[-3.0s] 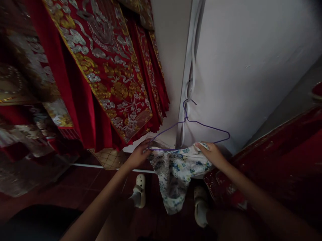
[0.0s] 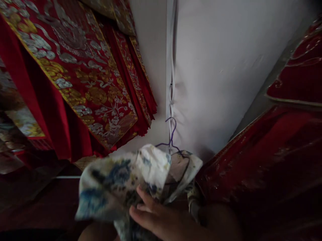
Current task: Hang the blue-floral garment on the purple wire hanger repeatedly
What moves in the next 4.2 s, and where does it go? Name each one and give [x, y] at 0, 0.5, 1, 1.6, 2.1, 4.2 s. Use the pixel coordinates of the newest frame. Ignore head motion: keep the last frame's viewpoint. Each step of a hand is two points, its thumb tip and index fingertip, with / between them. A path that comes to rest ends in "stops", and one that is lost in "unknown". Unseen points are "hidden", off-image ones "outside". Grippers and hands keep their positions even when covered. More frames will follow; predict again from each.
white blue-floral garment: [168, 160] [160, 160] [163, 165] [161, 160] [157, 163] [174, 170]

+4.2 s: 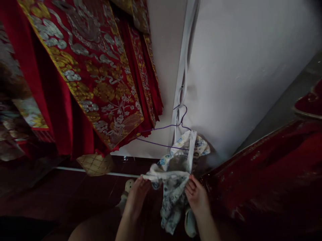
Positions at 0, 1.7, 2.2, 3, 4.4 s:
white blue-floral garment: [176, 175] [175, 198] [162, 169] [160, 175] [180, 165]
left hand: [145, 176]/[143, 177] [136, 195]/[143, 192] [138, 150]/[144, 146] [162, 136]/[168, 129] [142, 149]/[142, 150]
right hand: [190, 176]/[189, 180] [197, 170]/[197, 168] [188, 151]/[184, 146] [182, 157]/[179, 156] [221, 147]/[209, 149]

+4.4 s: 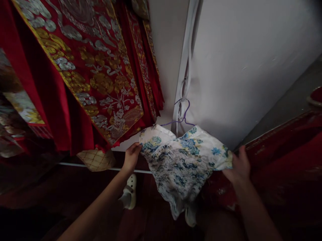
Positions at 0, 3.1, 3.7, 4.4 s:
white blue-floral garment: [182, 161] [159, 162] [182, 159] [175, 159]
left hand: [143, 145]/[143, 146] [150, 193]/[149, 189] [179, 196]/[179, 204] [173, 156]/[175, 147]
right hand: [224, 143]/[211, 144] [176, 191]/[180, 204] [179, 185]/[180, 196] [180, 142]/[181, 148]

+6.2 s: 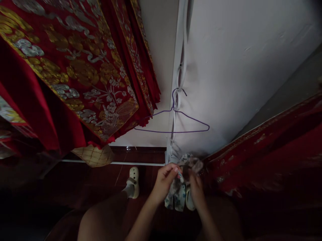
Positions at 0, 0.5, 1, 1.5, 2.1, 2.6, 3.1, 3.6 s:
white blue-floral garment: [181, 179] [170, 211] [171, 182] [159, 169] [164, 168] [170, 157] [186, 155] [185, 156]
left hand: [179, 168]/[181, 175] [167, 185]/[175, 186] [140, 181]/[139, 175] [134, 148]/[133, 147] [151, 132]/[152, 130] [146, 123]/[150, 120] [142, 127]/[142, 125] [144, 140]/[138, 130]
right hand: [188, 171]/[185, 173] [173, 198]/[166, 194] [184, 161]/[184, 155] [177, 136]/[184, 143] [177, 143]/[183, 150] [204, 138]/[211, 124] [215, 133]/[209, 136] [226, 135]/[219, 131]

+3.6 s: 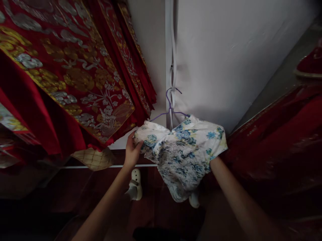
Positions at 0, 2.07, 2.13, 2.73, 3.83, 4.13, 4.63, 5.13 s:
white blue-floral garment: [182, 153] [161, 149] [159, 150] [159, 148] [162, 149] [163, 149] [170, 151] [170, 143]
left hand: [143, 140]/[136, 131] [165, 175]/[165, 171] [165, 176]/[166, 174] [159, 176]/[159, 175] [162, 180]/[160, 173] [158, 176]/[156, 172] [177, 184]/[178, 185] [178, 174]/[179, 176]
right hand: [220, 130]/[214, 127] [174, 173]/[175, 170] [173, 172]/[174, 171] [177, 173]/[177, 178] [175, 177]/[177, 182] [176, 180]/[179, 188] [176, 179]/[179, 188] [174, 161]/[178, 167]

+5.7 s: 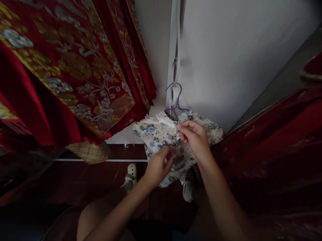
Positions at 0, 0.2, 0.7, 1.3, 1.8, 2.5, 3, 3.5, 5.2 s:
white blue-floral garment: [171, 139] [172, 148] [168, 141] [179, 165] [172, 194] [159, 168] [154, 153] [158, 155] [183, 147]
purple wire hanger: [178, 108] [178, 108] [178, 108] [178, 108] [178, 108] [178, 108] [173, 117] [175, 116] [183, 99]
left hand: [174, 157]/[176, 153] [172, 125]/[174, 122] [128, 130]/[131, 132] [169, 150]/[170, 156] [171, 166]/[175, 169] [136, 145]/[136, 144] [136, 130]/[132, 137] [155, 124]/[155, 122] [142, 117]/[144, 110]
right hand: [177, 125]/[179, 131] [175, 126]/[178, 131] [169, 147]/[173, 152] [196, 167]/[197, 169] [173, 180]/[169, 174] [177, 132]/[175, 132] [175, 136]/[175, 140] [175, 140]/[174, 143] unknown

